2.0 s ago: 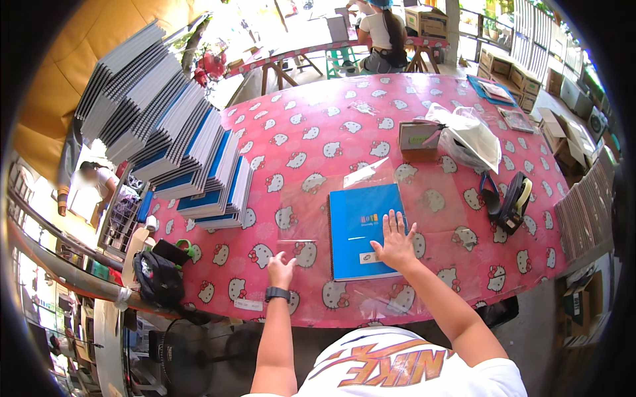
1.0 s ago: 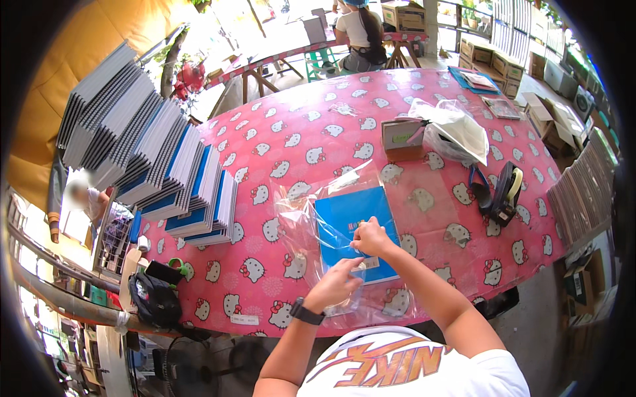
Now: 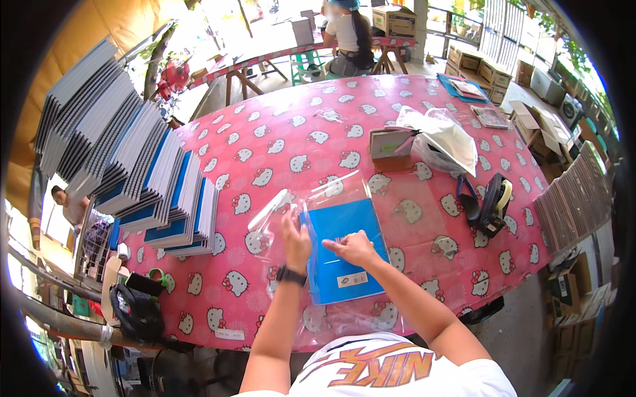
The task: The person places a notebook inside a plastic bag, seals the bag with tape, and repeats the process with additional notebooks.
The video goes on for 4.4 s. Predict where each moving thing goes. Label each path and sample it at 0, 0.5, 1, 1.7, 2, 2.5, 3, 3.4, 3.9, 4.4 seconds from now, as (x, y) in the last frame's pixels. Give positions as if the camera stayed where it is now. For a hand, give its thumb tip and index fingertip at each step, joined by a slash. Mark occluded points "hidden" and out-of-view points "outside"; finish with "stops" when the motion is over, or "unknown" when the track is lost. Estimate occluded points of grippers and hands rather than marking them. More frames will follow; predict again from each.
strip of clear tape: hidden hidden hidden hidden hidden hidden hidden hidden (493, 228) (356, 234)
left hand: (308, 225)/(297, 207) (338, 283)/(341, 273) (287, 203)/(287, 188) (316, 262)/(312, 240) (320, 263)/(309, 237) (335, 270)/(332, 241) (350, 258)/(345, 228) unknown
right hand: (324, 242)/(340, 252) (339, 249)/(347, 250) (341, 253)/(349, 254) (353, 263)/(352, 259) (360, 275)/(352, 227) unknown

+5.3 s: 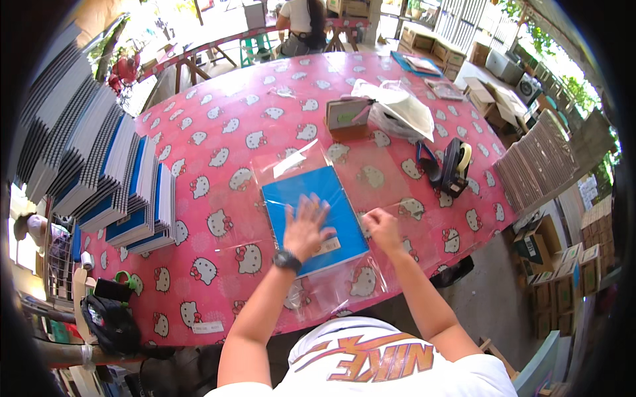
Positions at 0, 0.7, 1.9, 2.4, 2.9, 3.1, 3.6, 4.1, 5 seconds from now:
stack of blue-covered spiral notebooks: (314, 219) (312, 226) (310, 224) (306, 231) (304, 228) (302, 229) (307, 238) (311, 232) (309, 225)
clear plastic wrapping sheet: (316, 223) (312, 230) (311, 228) (307, 233) (306, 229) (304, 230) (308, 239) (313, 233) (312, 232)
left hand: (330, 234)/(321, 205) (317, 175)/(292, 175) (282, 234)/(263, 226) (262, 199)/(255, 190) (255, 199)/(256, 199) (255, 194)/(258, 197) (267, 200)/(260, 199) (279, 193)/(276, 194) (282, 200)/(270, 186)
right hand: (358, 224)/(361, 227) (338, 274)/(334, 263) (324, 170)/(324, 172) (311, 174)/(308, 172) (303, 175)/(304, 179) (297, 173)/(300, 178) (289, 184)/(291, 182) (283, 176)/(288, 168) (290, 214)/(286, 200)

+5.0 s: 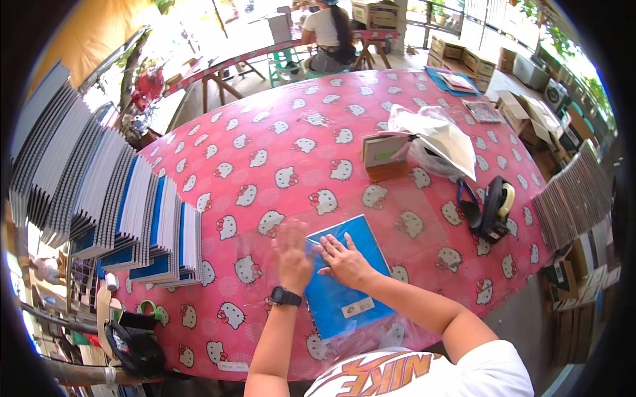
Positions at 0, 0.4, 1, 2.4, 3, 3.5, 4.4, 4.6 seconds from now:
stack of blue-covered spiral notebooks: (345, 276) (344, 274) (346, 273) (348, 284) (369, 264) (365, 281) (365, 276) (364, 275)
clear plastic wrapping sheet: (348, 284) (348, 288) (350, 288) (350, 300) (370, 258) (365, 273) (364, 264) (362, 263)
left hand: (318, 248)/(305, 231) (325, 255)/(320, 244) (320, 253)/(316, 243) (295, 318)/(291, 289) (341, 279)/(307, 241) (327, 303)/(278, 255) (333, 323)/(327, 276) (328, 308)/(324, 268)
right hand: (325, 264)/(322, 248) (504, 218)/(507, 214) (491, 231)/(489, 235) (417, 272)/(404, 261) (408, 262)/(412, 212) (433, 266)/(448, 224) (413, 297)/(378, 276) (414, 301)/(378, 279)

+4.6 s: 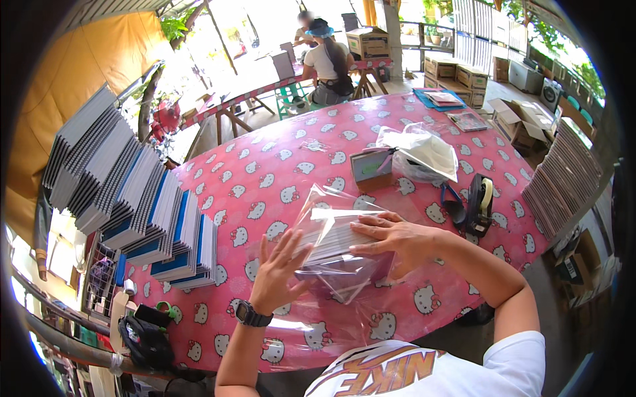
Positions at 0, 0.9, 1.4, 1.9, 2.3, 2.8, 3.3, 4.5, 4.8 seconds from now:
stack of blue-covered spiral notebooks: (343, 254) (336, 261) (344, 256) (347, 254) (343, 256) (364, 250) (357, 251) (353, 261) (349, 262)
clear plastic wrapping sheet: (341, 244) (336, 252) (342, 249) (344, 245) (342, 248) (364, 247) (357, 247) (350, 246) (344, 247)
left hand: (315, 284)/(310, 248) (294, 270)/(298, 244) (327, 291)/(344, 265) (325, 301)/(323, 258) (332, 314)/(349, 264) (337, 313)/(353, 263) (333, 313)/(348, 264) (341, 264)/(338, 246) (344, 260)/(344, 254)

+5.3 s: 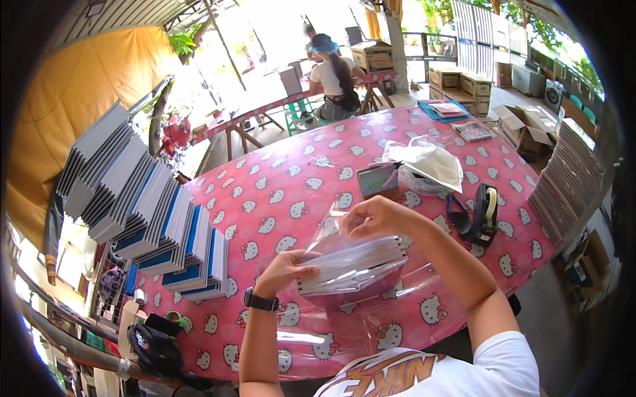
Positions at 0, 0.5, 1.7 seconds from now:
left hand: (318, 271)/(319, 259) (335, 259)/(335, 241) (330, 266)/(324, 245)
right hand: (350, 231)/(346, 228) (365, 234)/(354, 207) (361, 260)/(362, 243)

